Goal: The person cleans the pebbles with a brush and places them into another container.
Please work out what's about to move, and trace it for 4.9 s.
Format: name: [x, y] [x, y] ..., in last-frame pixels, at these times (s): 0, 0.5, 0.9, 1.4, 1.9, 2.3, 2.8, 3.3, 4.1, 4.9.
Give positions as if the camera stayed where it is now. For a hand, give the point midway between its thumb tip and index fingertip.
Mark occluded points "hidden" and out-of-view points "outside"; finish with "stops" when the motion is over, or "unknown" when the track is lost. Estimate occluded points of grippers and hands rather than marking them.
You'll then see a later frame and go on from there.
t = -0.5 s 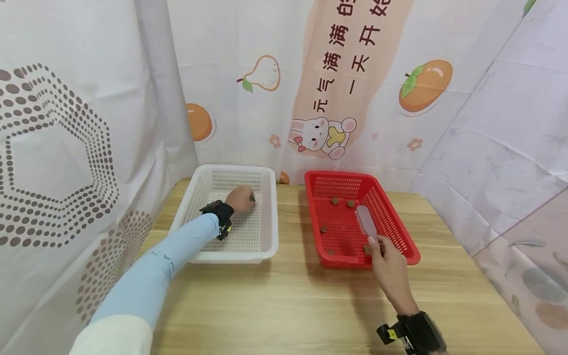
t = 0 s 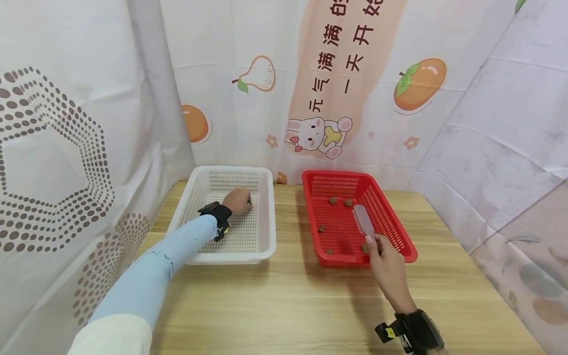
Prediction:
left hand: [253, 207] [253, 208] [251, 201] [271, 169] [324, 173] [350, 179] [356, 186] [356, 201] [360, 202] [358, 209]

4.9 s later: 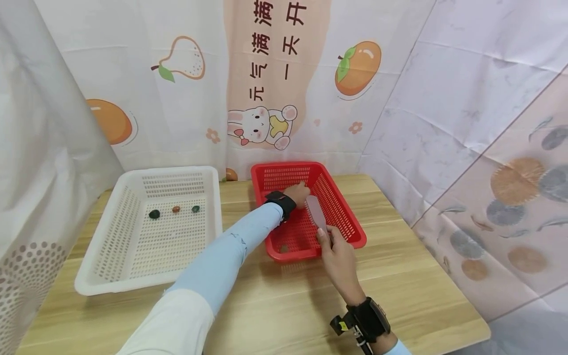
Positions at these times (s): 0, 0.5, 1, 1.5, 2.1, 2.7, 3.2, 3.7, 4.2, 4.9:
pink cleaning brush: [316, 213] [315, 213] [317, 213] [316, 214] [316, 214] [316, 216] [315, 214] [309, 211] [289, 202] [292, 204]
yellowish-brown pebble: hidden hidden hidden [311, 169] [294, 161] [266, 174] [260, 187] [261, 194] [276, 199] [280, 201]
left hand: [311, 200] [309, 196] [311, 198] [319, 175] [308, 166] [280, 181] [275, 191] [274, 194] [286, 200] [289, 199]
right hand: [324, 231] [324, 231] [325, 232] [325, 233] [326, 234] [325, 234] [325, 232] [320, 227] [298, 220] [300, 222]

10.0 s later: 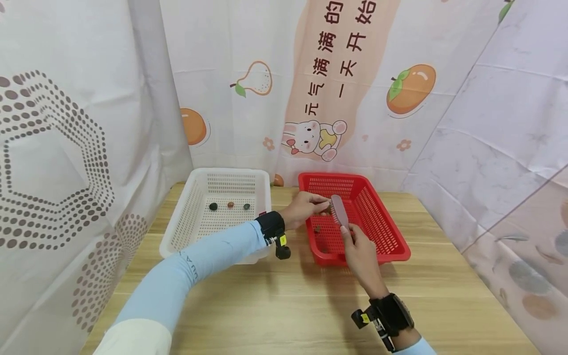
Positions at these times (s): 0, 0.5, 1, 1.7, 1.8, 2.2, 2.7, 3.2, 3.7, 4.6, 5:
yellowish-brown pebble: [328, 204] [328, 206] [326, 202] [330, 206] [328, 202] [330, 206] [328, 196] [306, 190] [279, 189] [244, 193] [232, 198]
left hand: [336, 204] [336, 207] [334, 201] [337, 206] [335, 202] [340, 208] [335, 197] [315, 192] [286, 191] [249, 195] [238, 203]

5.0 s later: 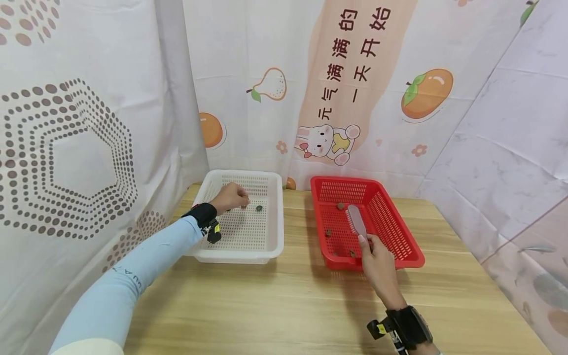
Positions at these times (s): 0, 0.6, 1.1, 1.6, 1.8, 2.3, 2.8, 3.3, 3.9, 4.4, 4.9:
pink cleaning brush: [357, 222] [357, 222] [357, 222] [357, 222] [357, 222] [357, 222] [357, 222] [375, 223] stops
yellowish-brown pebble: [246, 198] hidden hidden hidden hidden hidden hidden [224, 220] stops
left hand: [251, 204] [236, 209] [230, 212] [228, 213] [228, 215] [229, 216] [229, 217] [235, 206] [291, 184] [346, 184] [365, 191]
right hand: [367, 237] [367, 237] [367, 237] [367, 237] [367, 237] [367, 237] [367, 237] [386, 238] stops

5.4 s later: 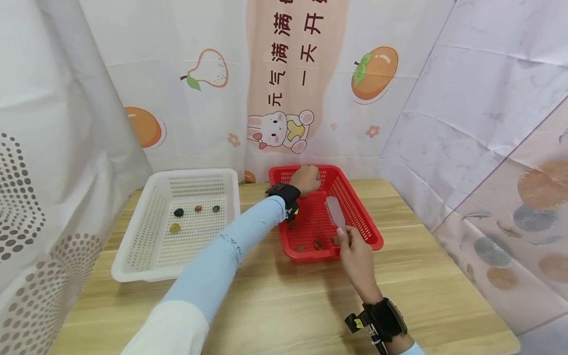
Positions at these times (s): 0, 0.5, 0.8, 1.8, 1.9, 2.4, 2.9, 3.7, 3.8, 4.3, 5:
pink cleaning brush: [335, 214] [335, 213] [335, 213] [335, 214] [334, 214] [334, 215] [334, 214] [335, 214] [335, 214] [334, 213] [315, 206]
muddy brown pebble: hidden hidden hidden hidden hidden hidden hidden [319, 181] [318, 181] [302, 195] [303, 207]
left hand: [320, 183] [322, 189] [320, 194] [317, 198] [316, 197] [313, 198] [316, 196] [327, 186] [325, 186] [313, 198] [312, 209]
right hand: [344, 231] [343, 231] [343, 231] [342, 231] [342, 230] [343, 231] [343, 232] [345, 231] [345, 231] [343, 230] [325, 225]

